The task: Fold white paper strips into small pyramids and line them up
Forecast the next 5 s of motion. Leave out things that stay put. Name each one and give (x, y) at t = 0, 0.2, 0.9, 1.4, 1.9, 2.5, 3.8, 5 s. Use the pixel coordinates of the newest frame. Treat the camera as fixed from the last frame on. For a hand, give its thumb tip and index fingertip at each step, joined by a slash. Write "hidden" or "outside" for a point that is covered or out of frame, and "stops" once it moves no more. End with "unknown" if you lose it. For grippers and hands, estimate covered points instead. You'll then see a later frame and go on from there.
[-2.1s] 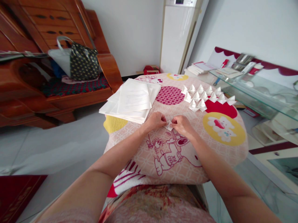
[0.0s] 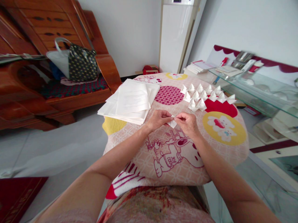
left hand: (174, 119)/(172, 120) (174, 118)/(171, 120) (172, 114)/(169, 116) (173, 114)/(170, 116) (174, 117)/(171, 122) (172, 129)/(170, 130) (174, 122)/(171, 125) (174, 122)/(171, 125)

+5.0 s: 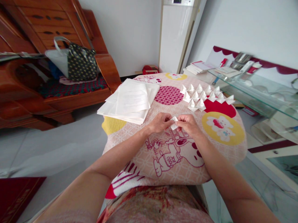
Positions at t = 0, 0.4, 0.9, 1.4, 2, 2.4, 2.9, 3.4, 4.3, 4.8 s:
small folded white paper: (174, 123) (174, 122) (173, 120) (173, 116) (171, 118) (171, 120) (169, 123) (168, 121) (170, 124) (170, 119)
left hand: (174, 122)/(170, 125) (175, 120)/(170, 125) (172, 116)/(170, 121) (175, 118)/(173, 119) (170, 115)/(169, 119) (172, 115)/(168, 120) (172, 119)/(168, 122) (172, 119)/(168, 123) (174, 120)/(171, 124) (171, 117)/(170, 121)
right hand: (174, 123)/(178, 126) (175, 121)/(180, 126) (175, 120)/(179, 126) (176, 119)/(176, 125) (175, 116)/(177, 121) (173, 117)/(175, 123) (170, 124)/(169, 122) (171, 121)/(170, 121) (172, 120)/(175, 122) (175, 115)/(176, 121)

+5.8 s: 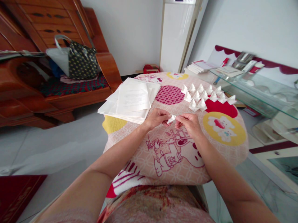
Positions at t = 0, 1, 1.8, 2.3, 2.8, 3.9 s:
left hand: (174, 116)/(172, 121) (171, 117)/(170, 123) (173, 125)/(171, 127) (174, 120)/(172, 124) stops

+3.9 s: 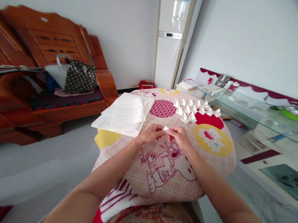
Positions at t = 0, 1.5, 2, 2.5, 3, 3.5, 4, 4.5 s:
small folded white paper: (166, 129) (165, 132) (165, 129) (165, 128) (166, 121) (163, 124) (164, 124) (165, 126)
left hand: (169, 133)/(164, 136) (167, 129)/(162, 135) (168, 130)/(163, 135) (168, 130)/(163, 134) (168, 120)/(162, 125) (164, 119)/(162, 126) (164, 120)/(162, 126) (166, 126)/(164, 122)
right hand: (167, 131)/(169, 136) (167, 131)/(169, 137) (168, 130)/(169, 136) (168, 129)/(170, 136) (167, 124)/(171, 130) (166, 128)/(168, 134) (167, 125)/(167, 131) (168, 125)/(168, 128)

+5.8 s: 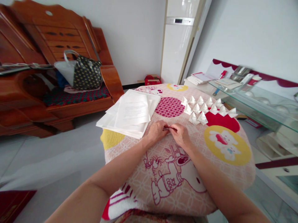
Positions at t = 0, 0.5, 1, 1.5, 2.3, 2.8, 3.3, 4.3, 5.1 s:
left hand: (167, 130)/(167, 128) (167, 129)/(169, 128) (167, 128)/(167, 127) (166, 126)/(165, 128) (162, 128)/(161, 126) (160, 127)/(162, 126) (160, 127)/(165, 126) (167, 129)/(165, 131) (165, 132)/(169, 128)
right hand: (170, 129)/(168, 130) (173, 129)/(171, 132) (174, 129)/(173, 132) (174, 130)/(171, 131) (175, 129)/(170, 129) (174, 130)/(171, 131) (173, 131)/(167, 132) (178, 131)/(173, 130) (179, 132)/(173, 128)

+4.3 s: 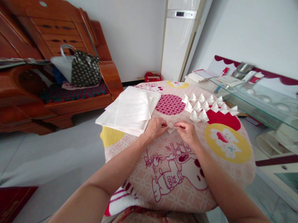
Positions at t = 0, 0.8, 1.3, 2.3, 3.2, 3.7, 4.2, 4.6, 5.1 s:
left hand: (168, 127)/(166, 128) (165, 129)/(170, 126) (164, 130)/(169, 126) (164, 129)/(170, 125) (165, 128)/(169, 124) (168, 123)/(167, 120) (164, 125)/(166, 121) (163, 125)/(168, 120) (164, 126)/(169, 120)

